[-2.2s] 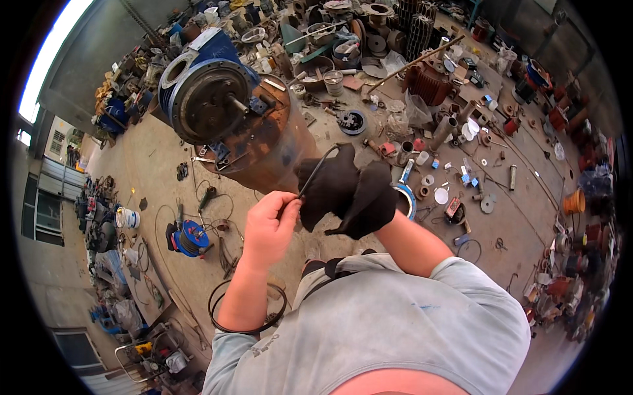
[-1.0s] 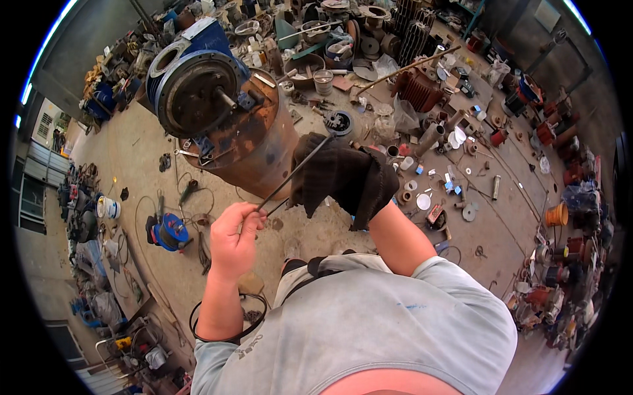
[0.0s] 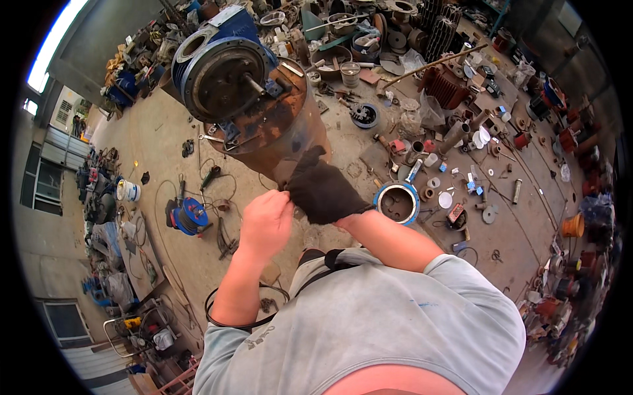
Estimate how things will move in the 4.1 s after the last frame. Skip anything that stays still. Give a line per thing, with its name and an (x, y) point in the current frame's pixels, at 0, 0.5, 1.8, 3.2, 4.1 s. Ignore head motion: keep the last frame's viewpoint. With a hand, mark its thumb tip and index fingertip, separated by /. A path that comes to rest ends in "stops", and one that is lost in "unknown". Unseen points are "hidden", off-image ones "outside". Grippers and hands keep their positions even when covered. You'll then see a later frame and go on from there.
dark brown rag: (322, 190) (362, 148) (340, 162) (373, 138) (381, 134)
black rubber O-ring: (289, 188) (310, 188) (319, 163) (324, 188) (322, 168)
black rubber O-ring: (247, 306) (231, 321) (247, 303) (228, 304) (231, 300)
black rubber O-ring: (247, 309) (233, 324) (248, 308) (231, 308) (233, 303)
left hand: (290, 204)/(291, 199) (286, 222)/(286, 214) (315, 179)/(318, 185) (284, 223)/(285, 226) (306, 218)/(306, 209)
right hand: (298, 189)/(297, 189) (363, 129)/(353, 127) (324, 166)/(323, 159) (382, 125)/(378, 120) (372, 122)/(369, 117)

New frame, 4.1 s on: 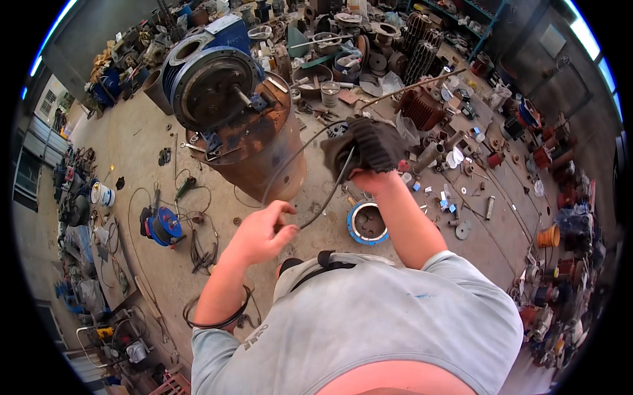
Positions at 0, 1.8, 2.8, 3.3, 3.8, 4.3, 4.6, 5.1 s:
dark brown rag: (364, 148) (303, 192) (248, 182) (255, 169) (241, 172) (237, 172) (259, 170) (298, 170)
black rubber O-ring: (309, 178) (211, 143) (194, 189) (210, 168) (195, 174) (209, 167) (205, 164) (258, 173)
black rubber O-ring: (218, 306) (229, 276) (202, 287) (186, 286) (176, 265) (168, 274) (175, 263) hidden
black rubber O-ring: (220, 309) (230, 280) (202, 290) (186, 290) (176, 268) (167, 277) (174, 266) hidden
left hand: (292, 225)/(291, 216) (147, 145)/(158, 168) (188, 185)/(203, 176) (192, 168)/(214, 151) (178, 168)/(196, 158) (192, 161)/(220, 146) (174, 165)/(191, 151) (243, 195)/(260, 206)
right hand: (357, 137)/(353, 132) (282, 197)/(275, 197) (230, 165)/(225, 169) (243, 146)/(231, 150) (232, 153)/(223, 153) (225, 157)/(224, 160) (259, 142)/(252, 144) (272, 161)/(267, 157)

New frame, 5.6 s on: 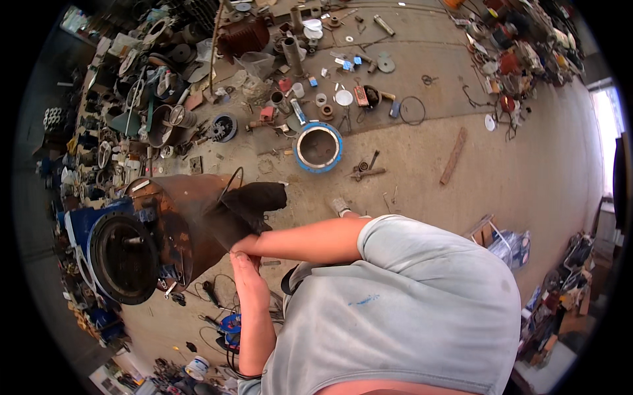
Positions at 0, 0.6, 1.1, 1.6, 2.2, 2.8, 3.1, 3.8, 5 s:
dark brown rag: (245, 209) (284, 182) (269, 176) (283, 149) (277, 188) (250, 218) (238, 181) (239, 191) (202, 225)
black rubber O-ring: (231, 194) (281, 170) (230, 199) (271, 213) (240, 209) (229, 259) (227, 255) (225, 265) (207, 346)
black rubber O-ring: hidden (265, 309) hidden hidden (280, 344) (290, 371) (294, 377) (283, 372) (280, 394)
black rubber O-ring: hidden (267, 314) hidden hidden (285, 348) (292, 373) (297, 379) (290, 374) (282, 394)
left hand: (237, 254)/(246, 237) (264, 218)/(285, 205) (250, 206)/(276, 190) (246, 239)/(233, 216) (228, 236)/(237, 229) (233, 281)/(234, 277) (239, 296)/(241, 292) (235, 305)/(248, 305) (211, 356)/(218, 351)
right hand: (226, 256)/(220, 259) (252, 240)/(245, 243) (233, 216)/(224, 217) (263, 165)/(254, 169) (261, 177)/(236, 190) (218, 221)/(220, 232) (209, 169)/(211, 192) (200, 177)/(198, 196) (179, 222)/(184, 218)

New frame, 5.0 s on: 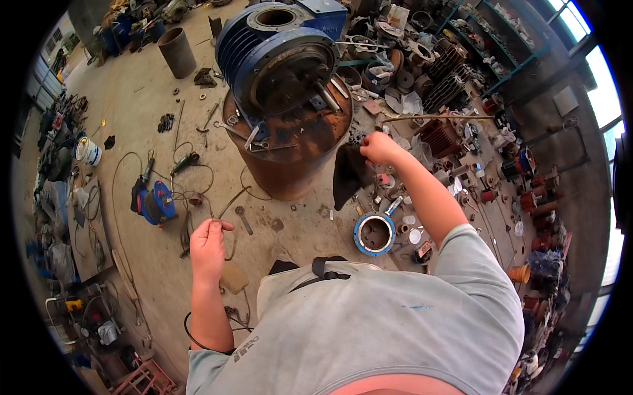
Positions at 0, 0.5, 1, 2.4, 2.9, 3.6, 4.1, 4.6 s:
dark brown rag: (350, 172) (330, 138) (338, 147) stops
black rubber O-ring: (229, 209) (232, 179) (302, 134) (295, 86) (289, 87) (294, 81) (289, 77) (287, 77)
black rubber O-ring: (216, 332) (200, 279) (260, 232) (263, 207) (252, 209) (236, 189) (222, 186) (218, 184)
black rubber O-ring: (218, 335) (201, 284) (262, 238) (264, 219) (253, 221) (234, 197) (218, 198) (215, 194)
left hand: (217, 219)/(228, 227) (218, 169)/(231, 182) (248, 106)/(264, 114) (254, 94)/(250, 91) (249, 98)/(243, 91) (269, 108)/(256, 86) (267, 107)/(255, 83) (262, 99)/(251, 80)
right hand: (362, 153)/(364, 156) (326, 151)/(328, 163) (336, 136)/(324, 131) (330, 74)/(330, 69) (328, 88)/(325, 80) (317, 98)/(321, 84) (301, 103)/(303, 93) (295, 105)/(296, 97)

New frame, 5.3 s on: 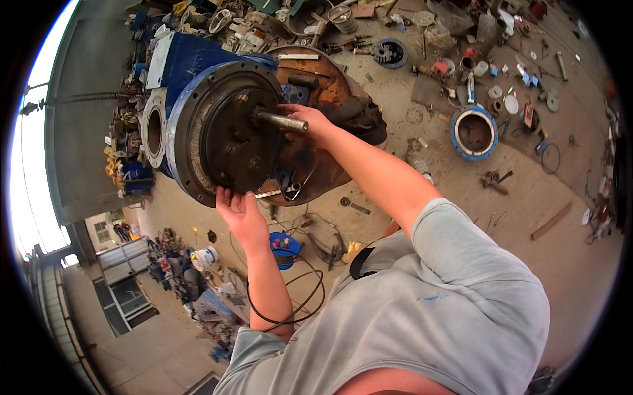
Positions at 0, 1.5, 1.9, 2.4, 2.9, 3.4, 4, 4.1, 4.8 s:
black rubber O-ring: (243, 140) (254, 142) (274, 146) (315, 198) (267, 233) (312, 226) (309, 250) (295, 269) (340, 275)
black rubber O-ring: (284, 288) (334, 263) (337, 269) (342, 311) (344, 333) (340, 315) (302, 232) (290, 196) (242, 166)
black rubber O-ring: (287, 300) (344, 278) (345, 284) (357, 317) (358, 347) (371, 325) (353, 344) (342, 354) (358, 310)
left hand: (248, 193)/(222, 187) (249, 184)/(238, 189) (251, 186)/(246, 191) (269, 233)/(268, 227) (277, 251)/(274, 240) (303, 226)/(303, 221) (288, 282)/(286, 267) (263, 315)/(260, 304) (252, 203)/(235, 204)
right hand: (286, 119)/(279, 108) (278, 94)/(275, 89) (292, 97)/(291, 91) (365, 146)/(368, 147) (361, 323)/(359, 313) (358, 327)/(357, 314) (297, 187)/(289, 180) (294, 163)/(285, 158) (226, 103)/(221, 101)

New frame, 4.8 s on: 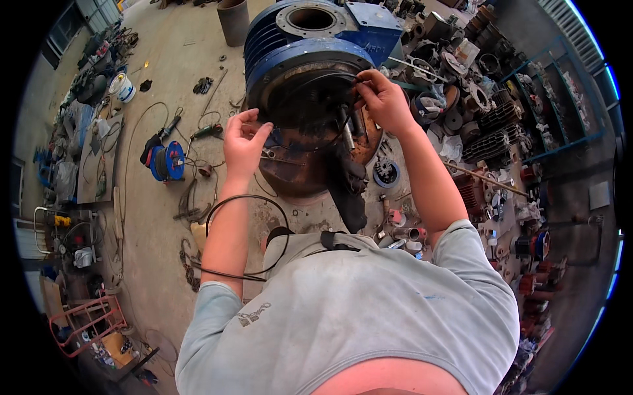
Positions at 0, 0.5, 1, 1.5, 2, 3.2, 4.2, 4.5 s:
black rubber O-ring: (247, 235) (247, 162) (248, 199) (264, 162) (248, 167) (225, 162) (233, 153) (225, 166)
black rubber O-ring: (307, 111) (319, 113) (325, 103) (318, 95) (313, 102) (309, 92) (310, 98) (318, 104)
black rubber O-ring: (229, 272) (232, 231) (226, 258) (238, 221) (216, 240) (184, 182) (188, 187) (186, 202)
left hand: (272, 129)/(260, 112) (274, 115)/(271, 109) (273, 105)/(271, 100) (272, 96)/(269, 93) (268, 97)/(264, 95) (262, 109)/(270, 82) (273, 97)/(269, 81) (273, 98)/(270, 88)
right hand: (360, 88)/(357, 81) (370, 117)/(368, 113) (374, 102)/(375, 97) (363, 89)/(367, 85) (357, 109)/(356, 97) (307, 126)/(310, 115) (310, 125)/(312, 125) (316, 144)/(321, 143)

